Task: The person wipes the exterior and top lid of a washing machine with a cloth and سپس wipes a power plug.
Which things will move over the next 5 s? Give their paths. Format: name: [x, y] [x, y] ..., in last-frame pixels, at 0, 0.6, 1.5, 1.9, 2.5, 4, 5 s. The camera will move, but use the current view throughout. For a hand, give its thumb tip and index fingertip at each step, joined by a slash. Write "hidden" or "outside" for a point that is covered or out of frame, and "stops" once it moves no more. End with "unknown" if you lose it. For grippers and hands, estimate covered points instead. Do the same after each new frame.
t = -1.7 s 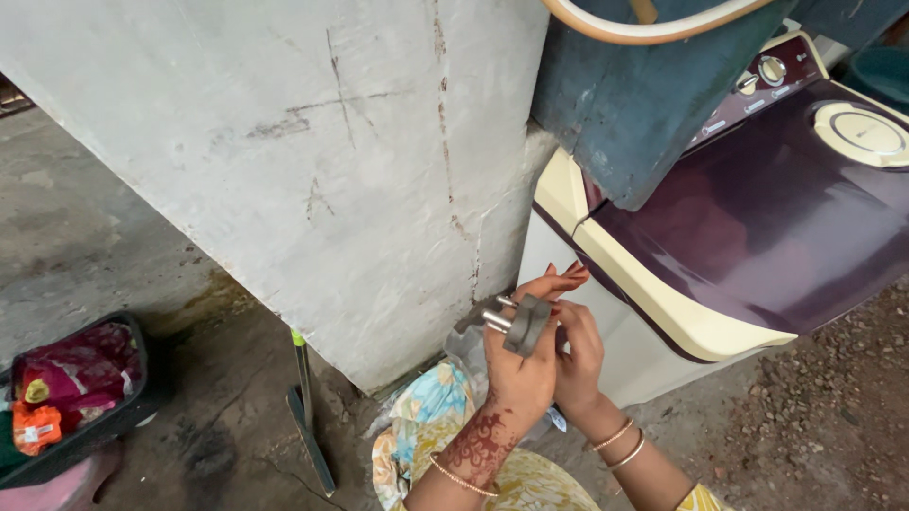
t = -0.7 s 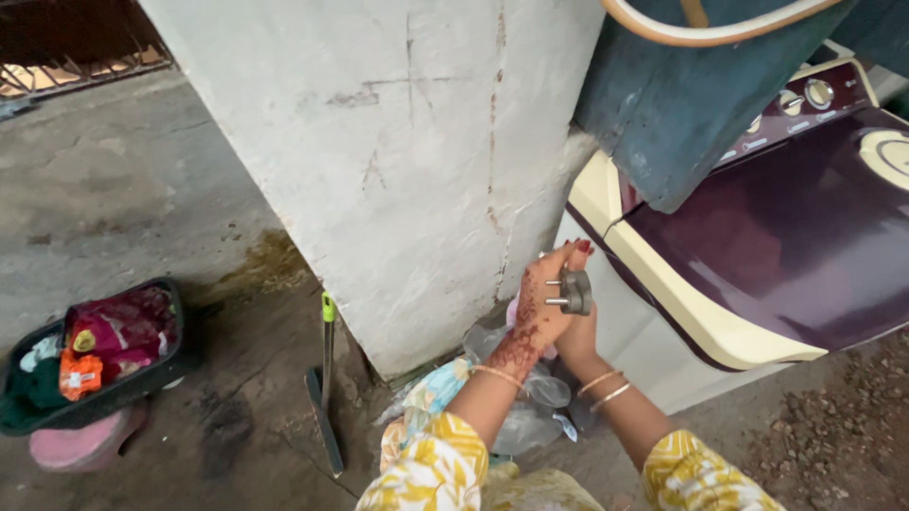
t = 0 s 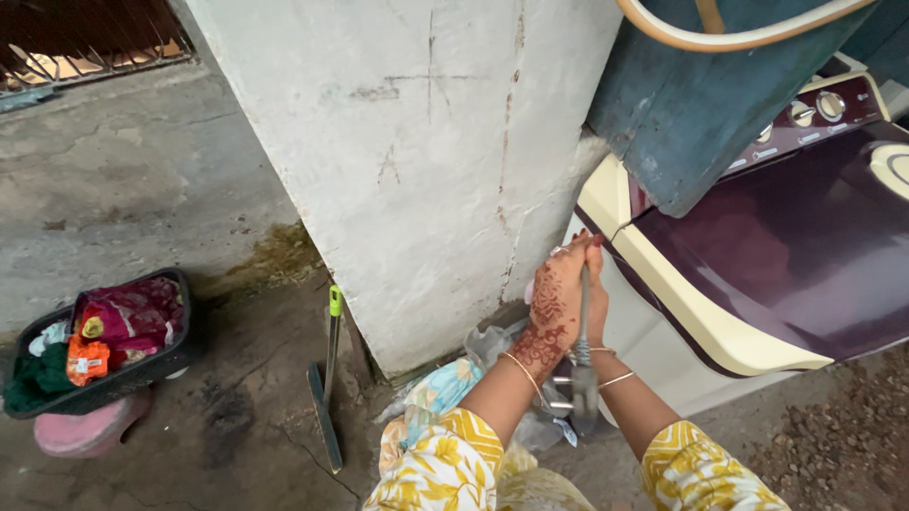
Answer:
grey power plug with cord: [582, 390] [554, 392] [499, 443] [493, 452] [485, 458] [469, 477] [441, 312]
pink patterned cloth: [530, 291] [549, 245] [564, 264] hidden hidden hidden [545, 317]
left hand: [592, 250]/[592, 236] [567, 249]/[577, 247] [564, 272]/[550, 253] [560, 271]/[557, 259] [554, 272]/[559, 269] [535, 293]/[535, 293] [496, 314]/[507, 319]
right hand: [592, 255]/[562, 253] [561, 273]/[565, 255] [557, 286]/[560, 274] [550, 296]/[551, 292] [545, 311]/[552, 299] [527, 322]/[530, 305] [546, 327]/[546, 313]

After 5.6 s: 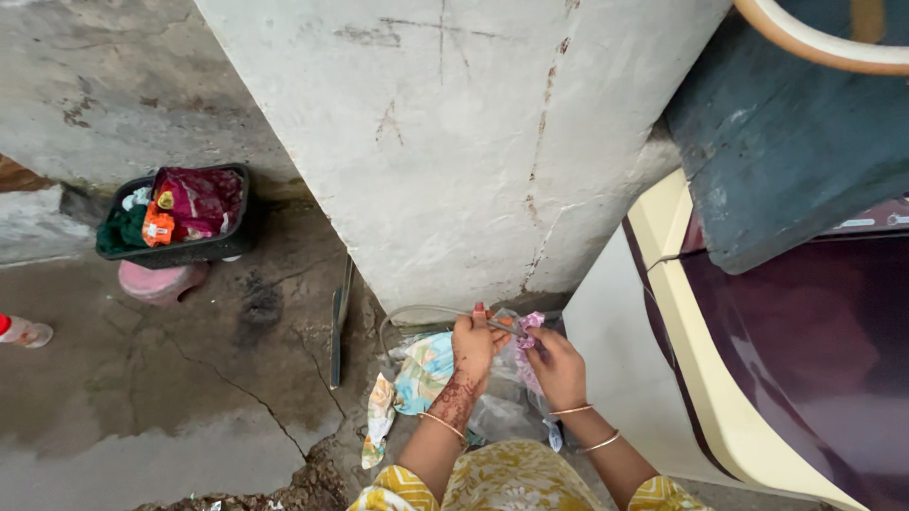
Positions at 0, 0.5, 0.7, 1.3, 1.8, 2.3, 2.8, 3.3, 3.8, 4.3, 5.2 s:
grey power plug with cord: [398, 334] [401, 301] [414, 314] [413, 328] [446, 354] [433, 336] [436, 346] [478, 311] [453, 333] [443, 321] [460, 240]
pink patterned cloth: [528, 348] [524, 352] [526, 360] [530, 367] [543, 375] [538, 381] [532, 403] [524, 410] [559, 399] [565, 384] [597, 385]
left hand: [479, 306]/[492, 315] [480, 305]/[487, 310] [511, 325]/[509, 320] [501, 327]/[499, 326] [518, 344]/[521, 345] [516, 345]/[518, 347] [510, 363]/[511, 368] [509, 390]/[511, 388] [542, 360]/[546, 342] [539, 340]/[551, 342] [546, 265]/[560, 253]
right hand: [529, 350]/[533, 331] [525, 352]/[528, 334] [526, 351]/[529, 333] [533, 364]/[534, 345] [545, 366]/[546, 347] [541, 374]/[543, 354] [534, 397]/[532, 379] [529, 418]/[520, 399] [571, 404]/[573, 384] [573, 381]/[578, 363] [608, 376]/[616, 356]

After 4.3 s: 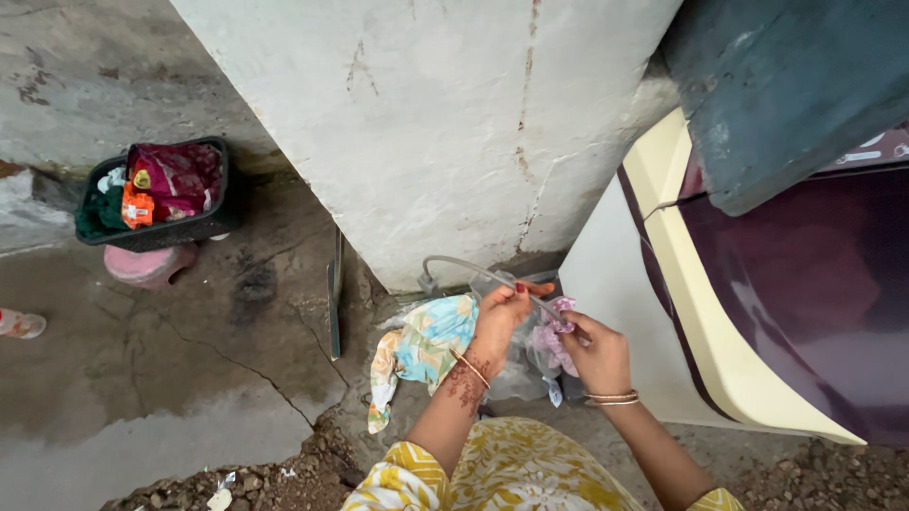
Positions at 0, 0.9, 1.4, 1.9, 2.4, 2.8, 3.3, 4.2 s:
grey power plug with cord: [428, 281] [436, 191] [475, 152] [512, 142] [528, 117] [533, 123] [555, 132] [577, 129]
pink patterned cloth: [555, 336] [587, 333] [604, 294] [620, 292] [613, 299] [630, 251] [633, 273] [624, 250]
left hand: [528, 293]/[540, 295] [528, 211]/[543, 198] [580, 194]/[609, 196] [573, 177]/[602, 177] [601, 165]/[633, 151] [612, 176]/[638, 161] [630, 184]/[662, 179] [562, 141]/[625, 148]
right hand: [564, 333]/[568, 314] [598, 324]/[606, 303] [615, 283]/[632, 258] [634, 284]/[653, 258] [632, 288]/[649, 265] [652, 265]/[643, 221] [641, 254]/[657, 230] [628, 227]/[640, 199]

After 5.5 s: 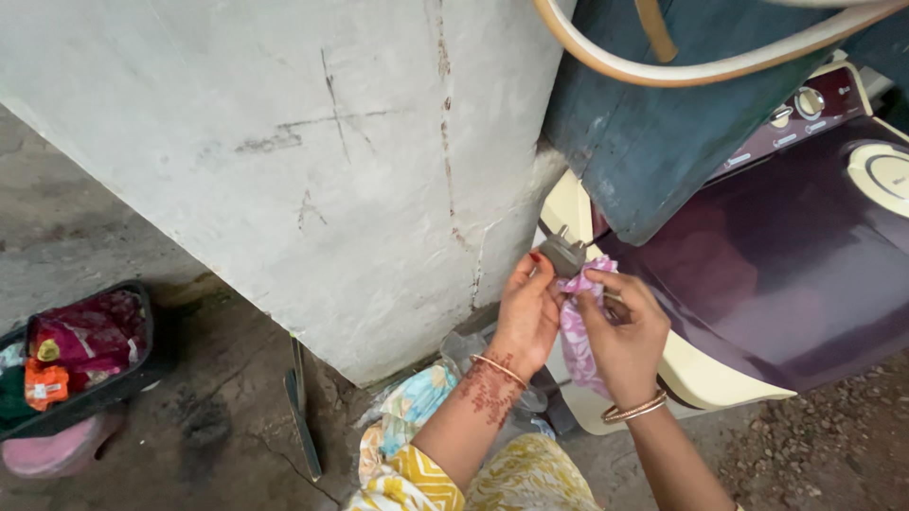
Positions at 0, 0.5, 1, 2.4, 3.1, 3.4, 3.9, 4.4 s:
grey power plug with cord: [562, 255] [557, 255] [576, 263] [602, 286] [710, 222] [746, 225] [747, 245] outside
pink patterned cloth: [581, 319] [562, 260] [586, 290] [624, 328] [864, 276] [899, 206] [905, 190] [905, 190]
left hand: [544, 258]/[548, 250] [567, 281]/[578, 262] [575, 293]/[586, 265] [587, 298]/[598, 267] [696, 218]/[706, 194] [738, 225]/[743, 202] [760, 248]/[770, 223] [747, 296]/[744, 258]
right hand: [583, 295]/[591, 275] [564, 281]/[548, 257] [583, 320]/[597, 282] [589, 354]/[615, 338] [744, 329]/[765, 306] [811, 232]/[825, 211] [742, 300]/[734, 273] [803, 213]/[774, 228]

